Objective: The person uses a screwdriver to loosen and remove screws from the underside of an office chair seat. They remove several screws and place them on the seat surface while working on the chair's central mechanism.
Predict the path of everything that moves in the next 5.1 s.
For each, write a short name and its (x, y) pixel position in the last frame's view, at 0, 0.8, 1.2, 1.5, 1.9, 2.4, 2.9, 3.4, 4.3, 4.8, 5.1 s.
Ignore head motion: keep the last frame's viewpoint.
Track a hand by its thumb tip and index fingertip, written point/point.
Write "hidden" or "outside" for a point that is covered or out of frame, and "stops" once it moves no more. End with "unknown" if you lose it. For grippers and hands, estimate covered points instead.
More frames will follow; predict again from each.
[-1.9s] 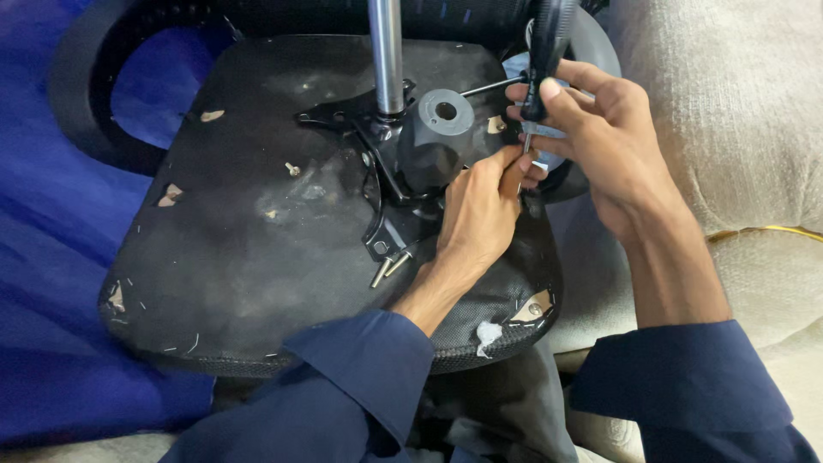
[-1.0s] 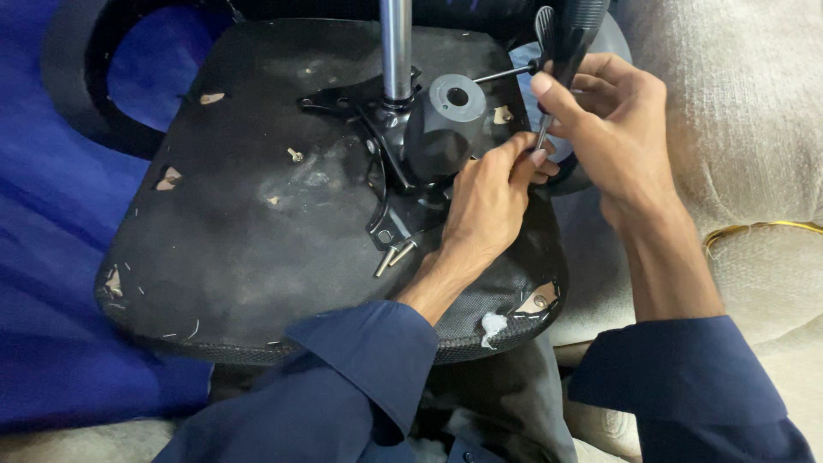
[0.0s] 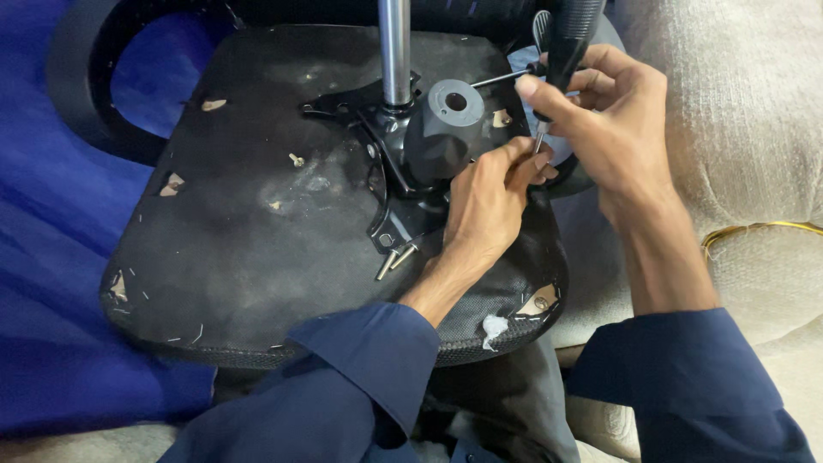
left hand: (543, 156)/(547, 153) (535, 147)/(533, 144) (531, 147)/(538, 142) (533, 146)/(539, 149) (551, 155)/(538, 158) (545, 153)/(530, 143) (542, 152)/(532, 148) (540, 157)/(532, 152) (531, 148)/(540, 139) (537, 153)/(539, 147) (544, 160)/(532, 150)
right hand: (526, 85)/(541, 70) (531, 97)/(540, 65) (540, 87)/(545, 46) (535, 84)/(543, 68) (524, 86)/(550, 73) (529, 99)/(543, 80) (532, 94)/(542, 65) (526, 92)/(539, 64) (553, 83)/(545, 69) (546, 78)/(551, 64) (522, 89)/(540, 64)

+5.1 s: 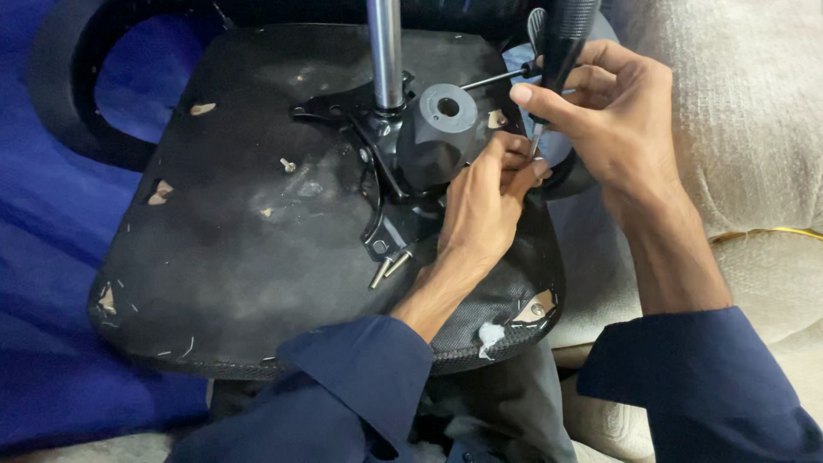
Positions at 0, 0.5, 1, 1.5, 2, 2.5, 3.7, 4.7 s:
black-handled screwdriver: (554, 75) (551, 76) (554, 74) (555, 72) (538, 73) (528, 72) (563, 75) (565, 73)
left hand: (542, 164)/(530, 153) (541, 161)/(519, 141) (537, 160)/(527, 147) (544, 165)/(531, 148) (539, 160)/(526, 137) (531, 165)/(525, 154) (540, 162)/(536, 158) (537, 158)/(534, 158)

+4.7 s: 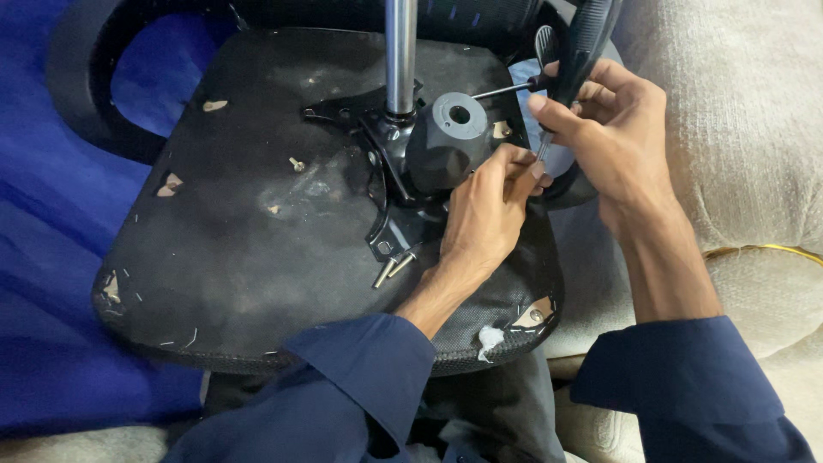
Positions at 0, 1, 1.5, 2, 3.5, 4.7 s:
black-handled screwdriver: (567, 85) (551, 83) (543, 84) (544, 84) (555, 89) (560, 91)
right hand: (533, 104)/(547, 76) (547, 98)/(539, 77) (545, 99)/(541, 64) (549, 95)/(556, 67) (561, 100)/(547, 86) (532, 110)/(546, 84)

